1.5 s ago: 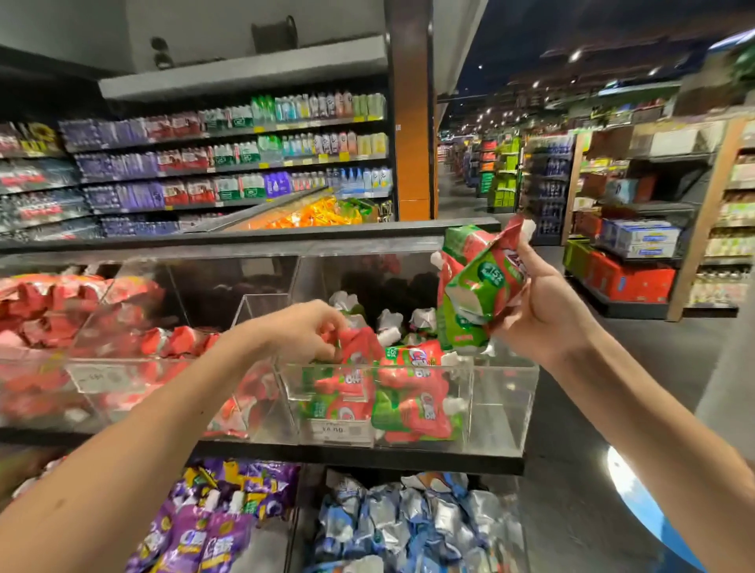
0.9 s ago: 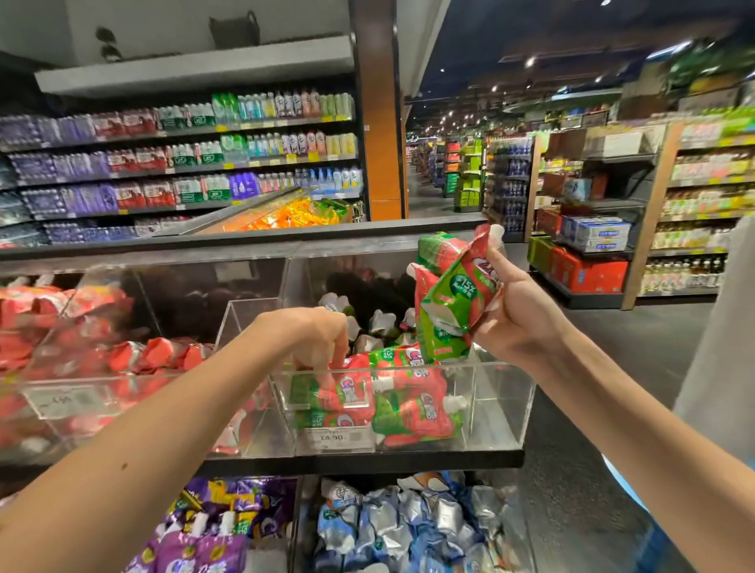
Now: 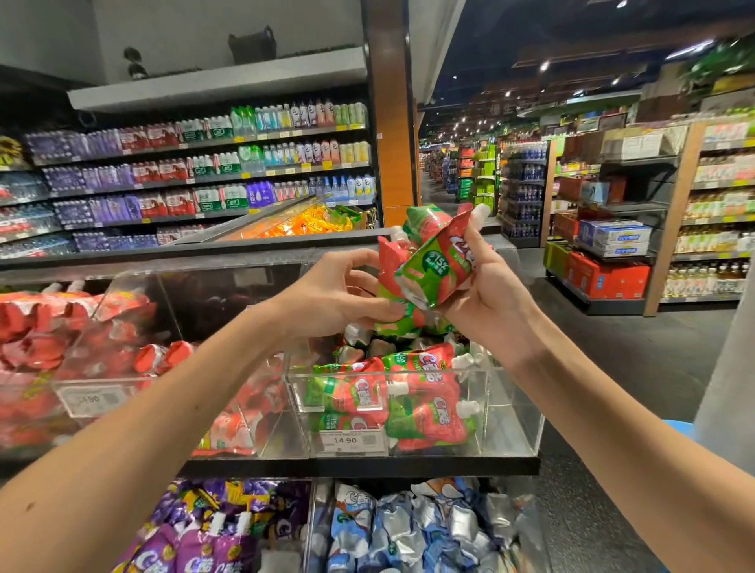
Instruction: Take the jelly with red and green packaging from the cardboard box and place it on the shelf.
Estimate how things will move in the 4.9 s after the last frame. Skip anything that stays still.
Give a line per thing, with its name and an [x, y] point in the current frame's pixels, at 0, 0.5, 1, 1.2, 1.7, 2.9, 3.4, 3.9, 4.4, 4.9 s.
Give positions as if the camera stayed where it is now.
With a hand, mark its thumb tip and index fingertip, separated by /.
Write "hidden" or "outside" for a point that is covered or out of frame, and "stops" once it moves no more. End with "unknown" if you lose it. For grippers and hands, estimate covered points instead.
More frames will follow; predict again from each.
red and green jelly pouch: [434, 267] [353, 352] [351, 356] [351, 356] [351, 356] [351, 356] [351, 356] [351, 356] hidden hidden
red and green jelly pouch: [401, 284] [448, 292] [441, 300] [434, 280] [384, 290] hidden hidden hidden hidden hidden
red and green jelly pouch: [428, 223] [433, 248] [466, 253] [466, 240] [493, 235] [436, 287] [406, 268] [413, 293] [409, 313] hidden
left hand: [400, 313]/[401, 276] [336, 346]/[364, 345] [417, 259]/[422, 281] [441, 296]/[434, 260] [374, 301]/[375, 282] [419, 232]/[434, 286] [412, 284]/[408, 251] [417, 304]/[407, 276] [410, 308]/[418, 296] [390, 307]/[400, 294]
right hand: [465, 215]/[417, 227] [461, 243]/[431, 251] [437, 248]/[436, 252] [426, 237]/[441, 233] [477, 246]/[488, 228] [444, 275]/[432, 259] [420, 280]/[419, 257] [406, 280]/[422, 280] [413, 308]/[424, 296] [413, 304]/[417, 289]

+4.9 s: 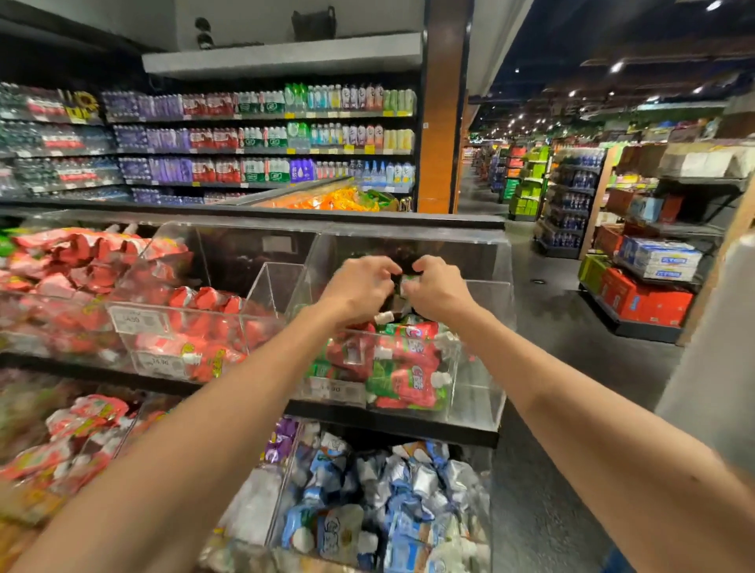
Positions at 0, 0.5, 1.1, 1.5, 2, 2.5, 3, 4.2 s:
left hand: [387, 281]/[399, 272] outside outside outside outside outside outside outside
right hand: [406, 281]/[415, 270] outside unknown

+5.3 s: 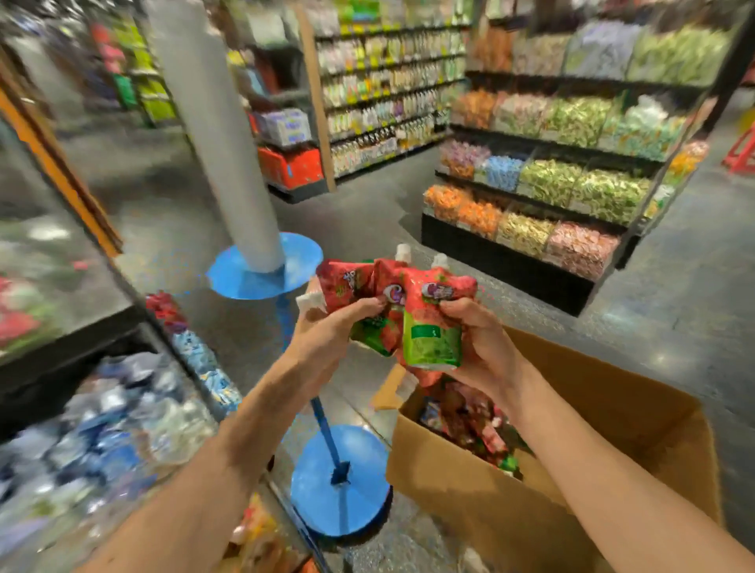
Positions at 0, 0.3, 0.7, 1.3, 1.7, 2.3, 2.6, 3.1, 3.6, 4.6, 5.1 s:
red and green jelly pouches: [360, 301] [185, 270] outside outside outside outside hidden hidden hidden hidden hidden
red and green jelly pouch: [395, 301] [229, 281] outside outside outside outside outside outside outside outside hidden
red and green jelly pouch: [433, 319] [259, 285] outside outside outside outside outside outside outside outside outside
red jelly pouch: [425, 371] [264, 359] [31, 324] outside outside outside outside outside outside [16, 182] outside
left hand: [386, 308]/[384, 295] [223, 287]/[196, 246] outside outside outside outside [15, 204]/outside outside outside outside outside
right hand: [436, 309]/[398, 291] [233, 270]/[205, 257] outside outside outside outside outside outside outside outside outside

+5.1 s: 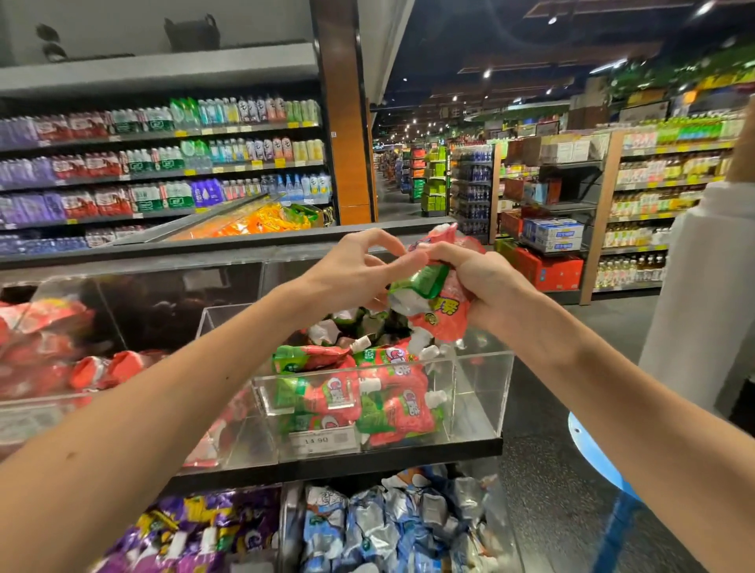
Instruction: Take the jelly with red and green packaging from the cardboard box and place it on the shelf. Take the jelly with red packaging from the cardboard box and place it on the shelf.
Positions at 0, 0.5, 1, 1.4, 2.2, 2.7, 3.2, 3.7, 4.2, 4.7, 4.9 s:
red and green jelly pouch: [422, 281] [386, 333] [400, 380] hidden hidden hidden hidden hidden hidden hidden hidden
red jelly pouch: [446, 310] [448, 302] [434, 310] [289, 324] [31, 341] [99, 338] [87, 368] hidden hidden hidden hidden
left hand: [428, 257]/[414, 256] [381, 338]/[394, 311] [405, 356]/[401, 356] [295, 369]/[289, 302] [32, 351]/[35, 331] [85, 338]/[80, 329] [85, 339]/[83, 333] outside outside outside outside
right hand: [415, 256]/[419, 264] [428, 243]/[436, 260] [419, 249]/[423, 266] [253, 297]/[261, 285] [39, 334]/[58, 319] [109, 341]/[113, 331] [68, 341]/[97, 328] outside outside outside outside

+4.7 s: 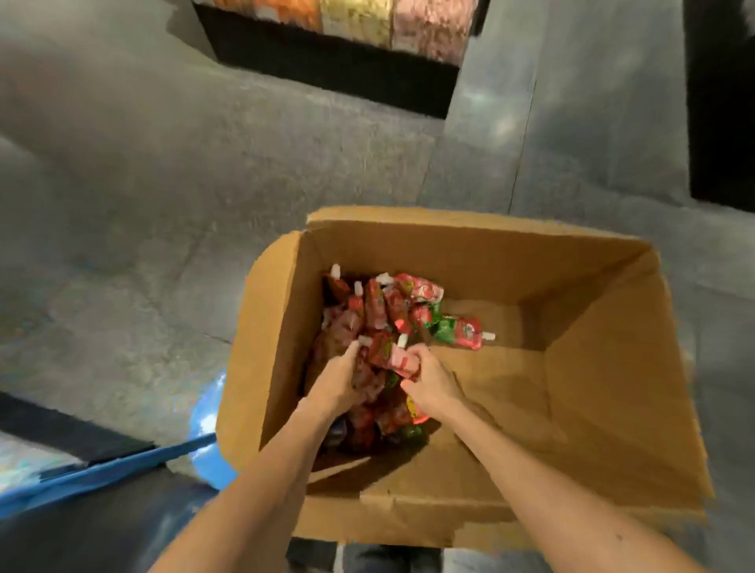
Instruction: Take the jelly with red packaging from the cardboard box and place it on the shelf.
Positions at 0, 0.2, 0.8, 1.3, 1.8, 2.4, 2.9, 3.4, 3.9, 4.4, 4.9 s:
red jelly pouch: hidden hidden [352, 339] [383, 345] [358, 475] hidden hidden hidden hidden hidden hidden
bunch of red jelly pouches: [395, 357] [391, 351] [398, 346] [444, 357] [454, 376] hidden hidden hidden hidden hidden hidden
left hand: [360, 395]/[346, 343] [372, 377]/[357, 336] [380, 368]/[366, 339] [393, 331]/[389, 352] [322, 380]/[421, 386] unknown
right hand: [404, 383]/[406, 355] [398, 359]/[402, 321] [399, 359]/[406, 341] [432, 364]/[446, 350] [463, 389]/[449, 356] unknown

